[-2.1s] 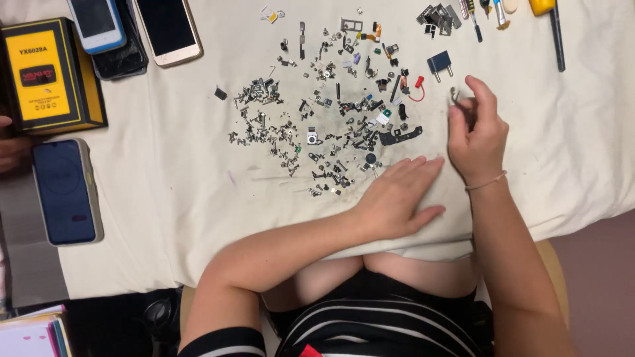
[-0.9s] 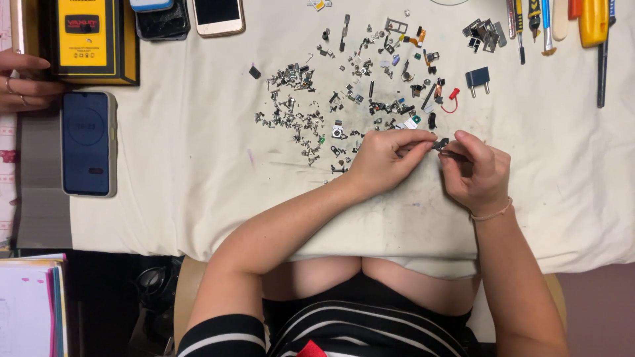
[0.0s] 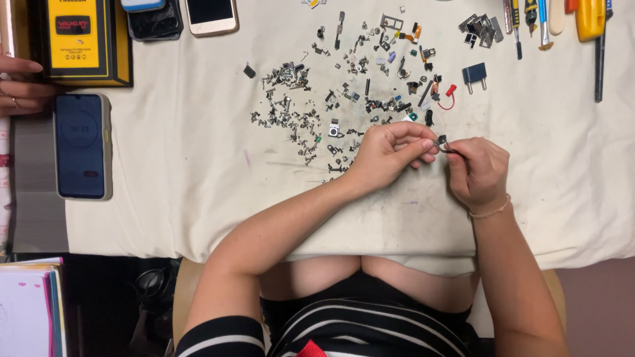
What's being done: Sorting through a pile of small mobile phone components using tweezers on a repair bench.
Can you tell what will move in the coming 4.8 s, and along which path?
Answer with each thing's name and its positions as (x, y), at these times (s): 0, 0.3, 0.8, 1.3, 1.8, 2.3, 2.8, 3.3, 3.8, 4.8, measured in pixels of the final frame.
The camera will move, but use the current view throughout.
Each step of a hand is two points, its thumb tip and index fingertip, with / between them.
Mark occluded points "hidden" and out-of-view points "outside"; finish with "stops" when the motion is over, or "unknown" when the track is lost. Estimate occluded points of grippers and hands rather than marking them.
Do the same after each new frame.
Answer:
curved metal tweezers: (449, 151) (461, 142) (522, 117) (517, 108) (392, 12) outside (413, 15) outside outside (342, 27)
metal SIM card tray: (391, 22) (391, 22) (391, 22) (391, 22) (391, 22) (391, 22) (391, 22) outside outside outside
long black plastic phone part: (436, 144) (433, 142) (421, 143) stops
left hand: (430, 143)/(437, 138) (421, 135)/(428, 128) (449, 181)/(459, 170) (512, 285)/(544, 300) (467, 184)/(530, 181) (467, 254)/(500, 188) (464, 244)/(495, 179) (455, 254)/(502, 191) (449, 219)/(504, 212) (449, 240)/(502, 227)
right hand: (448, 153)/(449, 144) (467, 147)/(459, 139) (523, 127)/(536, 100) (514, 124)/(506, 113) (396, 29)/(397, 10) outside (422, 12)/(415, 13) outside outside (353, 29)/(341, 25)

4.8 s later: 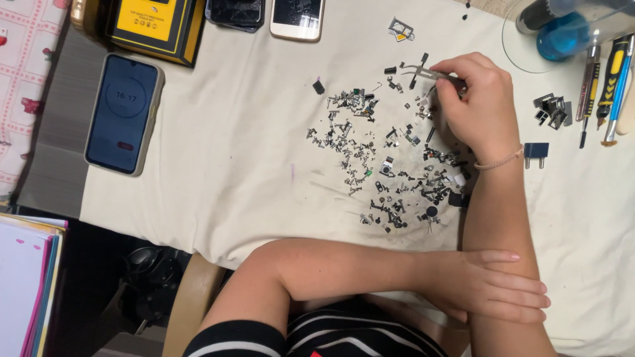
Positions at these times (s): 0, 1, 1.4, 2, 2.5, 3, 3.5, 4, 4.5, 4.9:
curved metal tweezers: (433, 74) (381, 105) (367, 128) (396, 139) (435, 124) (439, 120) (417, 121) (453, 122) (477, 113) (471, 112)
left hand: (475, 310)/(537, 316) (479, 328)/(532, 318) (476, 308)/(533, 318) (472, 305)/(537, 327) (477, 302)/(537, 328) (484, 312)/(541, 325) (479, 308)/(539, 325) (479, 308)/(540, 329) (474, 303)/(541, 327) (487, 297)/(542, 327)
right hand: (443, 81)/(432, 72) (387, 106)/(379, 102) (376, 127)/(365, 125) (409, 138)/(401, 138) (446, 125)/(437, 123) (449, 122)/(440, 119) (433, 119)/(424, 117) (465, 127)/(456, 127) (490, 114)/(473, 115) (491, 113)/(476, 115)

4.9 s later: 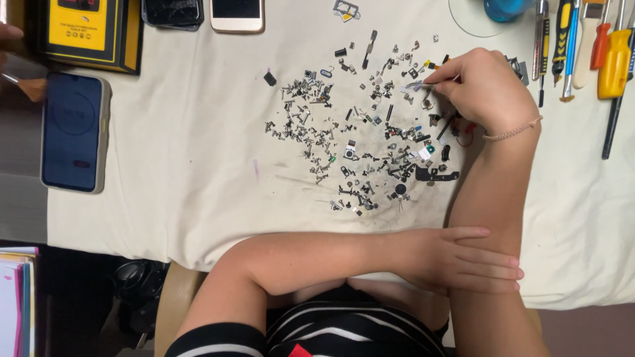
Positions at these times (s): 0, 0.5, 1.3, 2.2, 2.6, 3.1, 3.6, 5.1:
curved metal tweezers: (423, 84) (414, 61) (407, 44) (395, 82) (378, 24) (515, 25) (526, 90) (448, 108)
left hand: (460, 265)/(512, 287) (450, 273)/(512, 286) (460, 275)/(511, 278) (467, 262)/(501, 250) (460, 253)/(501, 245) (457, 252)/(506, 243) (454, 249)/(500, 230) (470, 259)/(493, 220)
right hand: (441, 83)/(428, 87) (429, 64)/(417, 62) (406, 48)/(398, 38) (404, 83)/(398, 78) (387, 27)/(379, 27) (506, 32)/(522, 15) (562, 73)/(567, 51) (431, 89)/(432, 89)

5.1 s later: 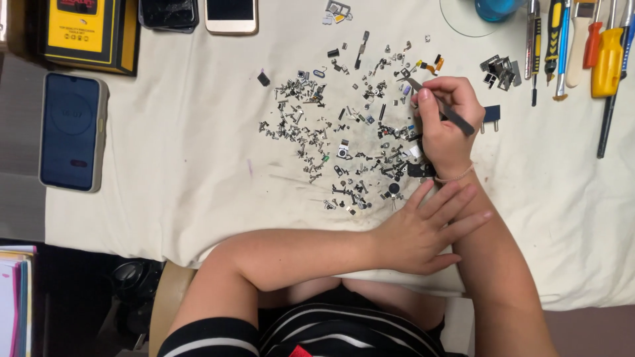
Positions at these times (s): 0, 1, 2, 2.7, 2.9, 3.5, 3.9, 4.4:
curved metal tweezers: (440, 106) (425, 120) (457, 178) (382, 55) (358, 28) (447, 180) stops
white SIM card: (415, 152) hidden (420, 150) (343, 34) hidden hidden hidden hidden
left hand: (465, 258)/(487, 217) (451, 255)/(492, 227) (417, 294)/(478, 281) (425, 282)/(473, 274) (423, 268)/(473, 269) (442, 304)/(430, 294) (445, 299)/(427, 292) (448, 293)/(431, 287)
right hand: (423, 88)/(424, 87) (407, 108)/(408, 102) (446, 168)/(452, 169) (371, 45)/(378, 32) (350, 24)/(354, 12) (441, 170)/(448, 161) (432, 171)/(441, 164) (435, 171)/(444, 164)

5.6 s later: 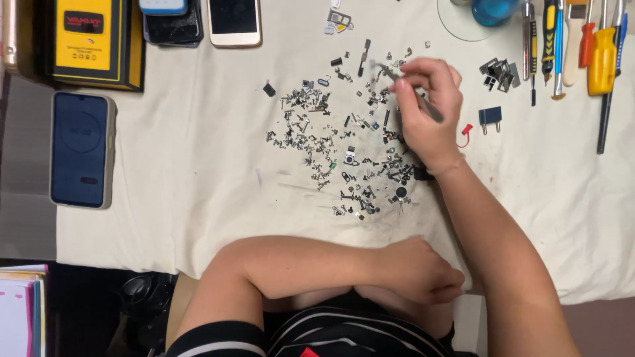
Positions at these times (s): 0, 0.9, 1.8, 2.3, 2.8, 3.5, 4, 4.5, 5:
curved metal tweezers: (411, 91) (488, 175) (489, 185) (472, 172) (471, 132) (427, 83) (513, 199) (492, 200) (495, 198)
right hand: (401, 79)/(401, 70) (484, 157)/(479, 152) (487, 168)/(497, 160) (467, 158)/(477, 148) (466, 113)/(458, 110) (410, 72)/(411, 62) (508, 185)/(504, 181) (491, 186)/(488, 176) (494, 183)/(495, 177)

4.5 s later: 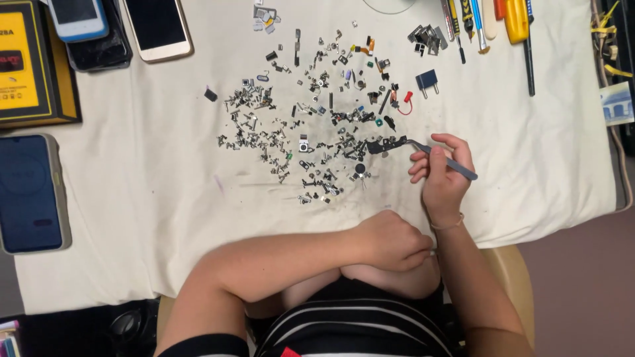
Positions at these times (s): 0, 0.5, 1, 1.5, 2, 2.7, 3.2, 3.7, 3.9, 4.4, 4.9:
curved metal tweezers: (443, 159) (445, 156) (445, 131) (305, 2) (347, 45) (325, 63) (287, 81) (284, 89) (287, 92) (290, 86) (292, 112)
long black plastic phone part: (385, 145) (384, 146) (378, 120) (254, 9) (259, 15) (259, 15) (259, 15) (259, 15) (259, 15) hidden hidden
left hand: (428, 253)/(415, 250) (427, 253)/(418, 251) (425, 254)/(417, 249) (406, 267)/(400, 273) (413, 260)/(412, 259) (423, 254)/(414, 252) (423, 255)/(417, 254) stops
right hand: (439, 146)/(434, 138) (441, 143)/(441, 137) (439, 117)/(444, 112) outside (338, 31)/(341, 32) (310, 52)/(315, 56) (285, 81)/(284, 76) (287, 89)/(281, 85) (282, 92)/(277, 87) (285, 85)/(284, 67) (285, 107)/(276, 97)

